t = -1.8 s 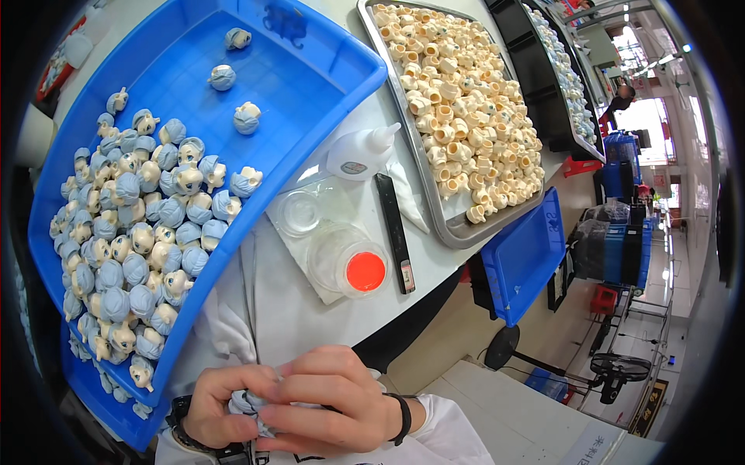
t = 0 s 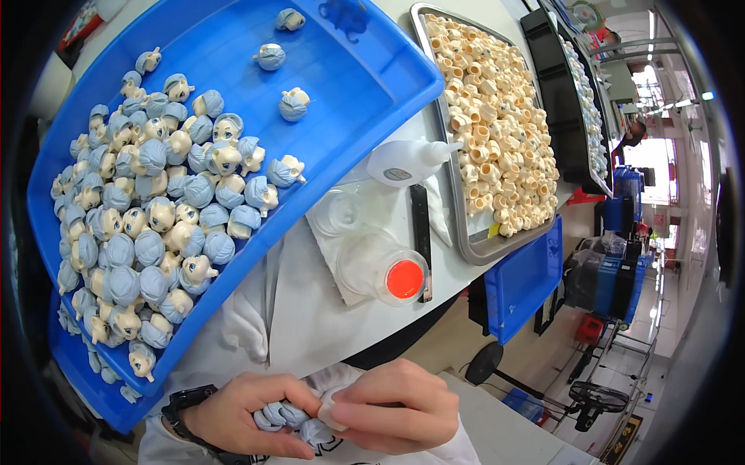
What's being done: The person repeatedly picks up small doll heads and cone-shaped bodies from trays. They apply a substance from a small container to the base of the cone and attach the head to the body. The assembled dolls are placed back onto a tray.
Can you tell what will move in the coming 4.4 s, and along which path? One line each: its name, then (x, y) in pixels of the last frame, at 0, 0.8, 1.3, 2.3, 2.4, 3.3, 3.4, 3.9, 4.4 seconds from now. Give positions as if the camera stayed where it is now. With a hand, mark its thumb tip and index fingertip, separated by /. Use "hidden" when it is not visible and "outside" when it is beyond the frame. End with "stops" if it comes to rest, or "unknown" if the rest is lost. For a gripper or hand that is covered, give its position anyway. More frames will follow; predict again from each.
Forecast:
cream doll face piece: (332, 409) (419, 289) (411, 288) (333, 419) (314, 410) (309, 383) (316, 394) (254, 415) hidden
light blue doll hair piece: (315, 434) (310, 418) (309, 414) (301, 402) (295, 400) (304, 392) (303, 399) (240, 413) hidden
bunch of light blue hair pieces: (279, 416) (272, 405) (271, 403) (255, 390) (253, 390) hidden hidden hidden (255, 375)
left hand: (312, 455)/(320, 414) (311, 444)/(311, 400) (309, 444)/(317, 397) (296, 430)/(309, 378) (298, 430)/(310, 380) (292, 379)/(308, 392) (290, 390)/(307, 396) (209, 432)/(265, 409) (271, 396)/(284, 352)
right hand: (337, 422)/(335, 405) (425, 308)/(433, 281) (415, 305)/(419, 279) (325, 427)/(338, 409) (312, 421)/(323, 404) (282, 411)/(307, 359) (286, 421)/(309, 367) (342, 449)/(356, 391) (505, 232)/(515, 218)

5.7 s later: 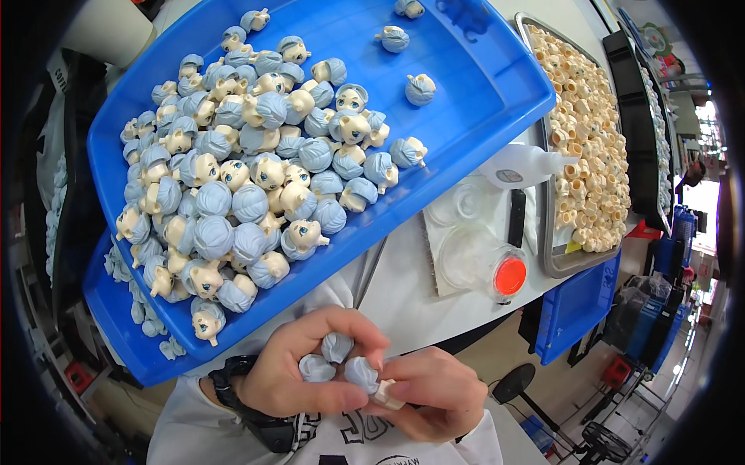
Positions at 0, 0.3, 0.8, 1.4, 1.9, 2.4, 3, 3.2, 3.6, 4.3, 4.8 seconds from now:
cream doll face piece: (389, 394) (397, 389) (424, 436) hidden hidden hidden hidden hidden hidden hidden hidden
light blue doll hair piece: (361, 373) (373, 361) (368, 374) (373, 385) (372, 392) (371, 398) (359, 390) (367, 397) (366, 397) (376, 401) (364, 427)
bunch of light blue hair pieces: (325, 358) (328, 350) (327, 359) (331, 373) (331, 378) (331, 382) (321, 384) (328, 391) (328, 393) (341, 393) (332, 409)
left hand: (363, 401)/(375, 352) (349, 366)/(381, 336) (343, 368)/(389, 334) (349, 382)/(398, 352) (370, 396)/(415, 367) (354, 387)/(404, 363) (364, 416)/(400, 377) (374, 419)/(408, 378) (375, 418)/(414, 369) (377, 429)/(413, 323) (357, 451)/(418, 367)
right hand: (365, 404)/(389, 386) (377, 394)/(402, 382) (396, 435)/(427, 413) outside/(396, 456) outside/(389, 441) outside outside/(487, 456) outside/(489, 464) outside/(455, 456) outside/(419, 454) outside/(461, 460)

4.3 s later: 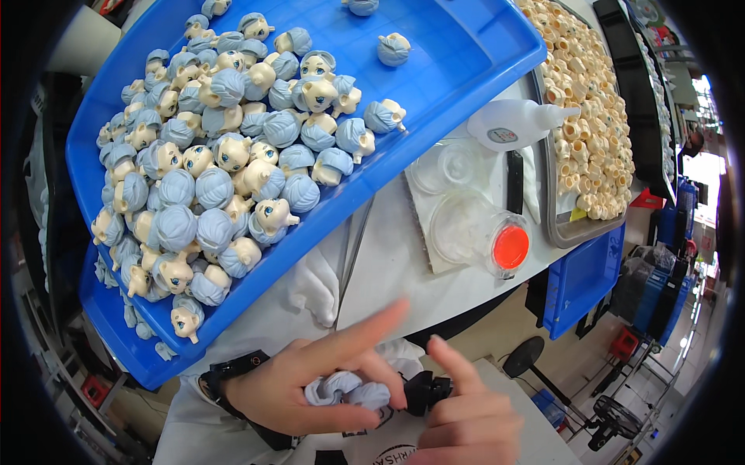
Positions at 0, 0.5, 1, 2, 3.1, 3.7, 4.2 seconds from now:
light blue doll hair piece: (369, 396) (357, 425) (361, 425) (375, 407) (347, 446) hidden hidden
bunch of light blue hair pieces: (331, 388) (322, 406) (325, 406) (335, 400) (320, 424) (293, 395) (302, 393)
left hand: (374, 425)/(405, 307) (351, 450)/(414, 356) (355, 454)/(416, 351) (377, 434)/(409, 323) outside/(422, 371) (333, 448)/(338, 434) (352, 437)/(365, 423)
right hand: outside/(418, 454) outside/(464, 461) outside/(488, 455) outside/(405, 440) outside outside/(405, 420) (363, 433)/(386, 426)

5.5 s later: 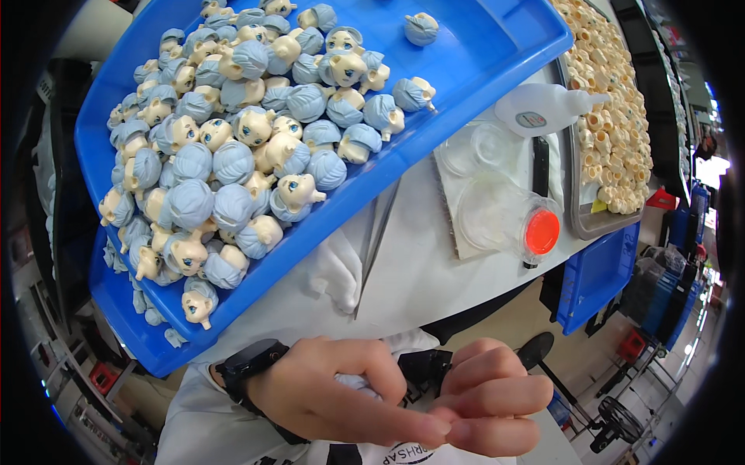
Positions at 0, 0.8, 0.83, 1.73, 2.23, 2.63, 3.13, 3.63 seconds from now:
cream doll face piece: hidden hidden hidden (452, 359) (445, 377) (468, 371) (462, 383) (553, 247)
light blue doll hair piece: hidden hidden hidden (372, 354) (379, 377) (369, 358) (360, 348) (377, 362)
bunch of light blue hair pieces: (353, 385) (358, 401) (358, 399) (328, 351) (329, 365) (319, 350) (313, 346) (327, 351)
left hand: (400, 424)/(432, 427) (397, 418)/(429, 429) (398, 415)/(431, 422) (345, 375)/(403, 334) (354, 402)/(417, 357) (335, 374)/(388, 330) (336, 372)/(373, 309) (363, 397)/(374, 331)
right hand: (396, 415)/(452, 422) (413, 416)/(457, 422) (413, 413)/(459, 418) (435, 380)/(478, 350) (438, 403)/(469, 355) (454, 388)/(491, 357) (450, 396)/(497, 369) (549, 271)/(571, 231)

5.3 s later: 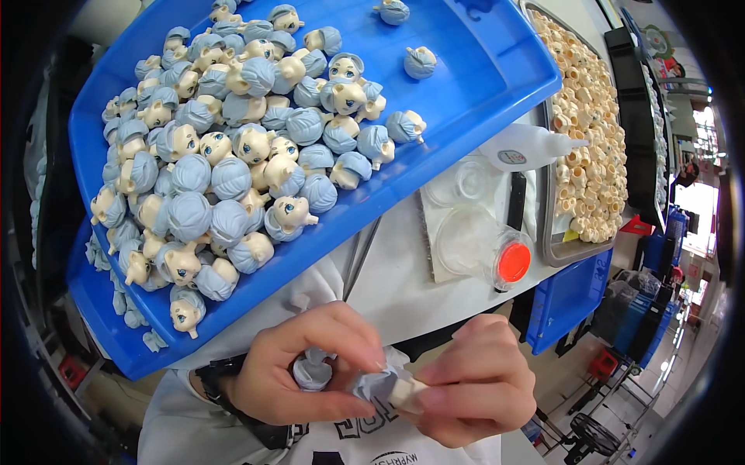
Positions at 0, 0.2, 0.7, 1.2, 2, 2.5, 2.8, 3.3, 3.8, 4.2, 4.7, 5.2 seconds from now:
cream doll face piece: (407, 394) (397, 380) (392, 381) (392, 365) (388, 382) (365, 408) (306, 431) (335, 384) (348, 386) (348, 366) (358, 379) (371, 401)
light blue doll hair piece: (377, 387) (375, 377) (372, 375) (383, 375) (386, 400) (367, 420) (316, 448) (334, 404) (345, 405) (350, 387) (354, 397) (367, 419)
bunch of light blue hair pieces: (313, 369) (314, 364) (331, 361) (333, 357) (335, 376) (334, 390) (285, 405) (297, 380) (311, 384) (309, 368) (318, 374) (328, 394)
white wiping cloth: (317, 286) (317, 286) (317, 286) (317, 286) (317, 286) (317, 286) (318, 295) (358, 295) (390, 338) (411, 358) (387, 378) (389, 364)
left hand: (367, 409)/(377, 362) (370, 403)/(382, 355) (376, 390)/(378, 308) (366, 359)/(393, 326) (354, 399)/(384, 386) (357, 427)/(390, 394) outside/(350, 443) (283, 410)/(362, 395) (312, 409)/(367, 374) (312, 398)/(367, 370) (346, 422)/(368, 377) (352, 427)/(367, 403)
right hand: (410, 394)/(427, 397) (407, 385)/(408, 379) (363, 391)/(379, 347) (359, 380)/(397, 337) (355, 403)/(376, 355) (337, 414)/(367, 361) (347, 330)/(338, 286) (371, 332)/(387, 315) (406, 372)/(394, 370) (417, 373)/(414, 383) (388, 401)/(413, 392) (393, 382)/(405, 366)

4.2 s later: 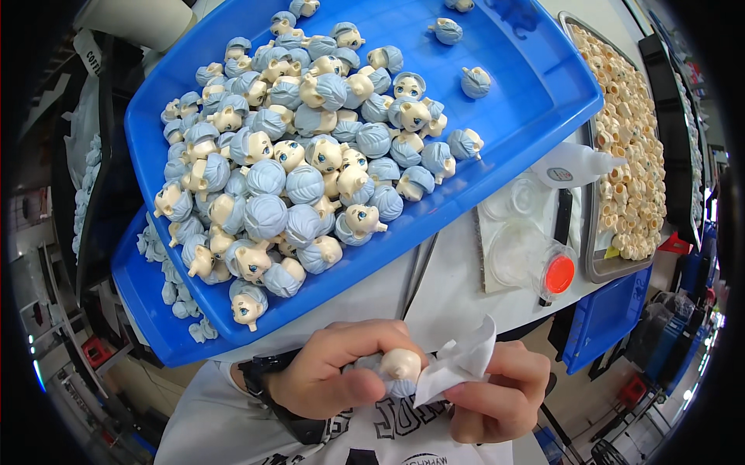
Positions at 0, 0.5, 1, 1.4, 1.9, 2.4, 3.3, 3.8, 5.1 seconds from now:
cream doll face piece: (400, 365) (408, 379) (417, 400) (411, 379) (403, 378) (376, 373) (213, 281) stops
light blue doll hair piece: (399, 386) (401, 396) (409, 419) (402, 395) (391, 397) (365, 392) (228, 283) stops
bunch of light blue hair pieces: (364, 365) (371, 372) (377, 391) (374, 375) hidden hidden (381, 356) (371, 346) (397, 390)
white wiping cloth: (459, 363) (436, 379) (438, 366) (427, 368) (439, 358) (409, 289) (424, 294) stops
left hand: (369, 391)/(415, 372) (394, 417)/(416, 378) (398, 422)/(411, 404) (398, 409)/(413, 382) (364, 382)/(404, 402) (285, 384)/(382, 385) (388, 364)/(423, 325) (373, 346)/(411, 326) (397, 405)/(428, 388)
right hand: (461, 379)/(458, 387) (432, 402)/(458, 394) (439, 385)/(452, 370) (428, 392)/(445, 374) (442, 379)/(453, 365) (429, 353)/(418, 314) (615, 250)/(624, 245) (614, 252)/(622, 239) (512, 394)/(537, 387)

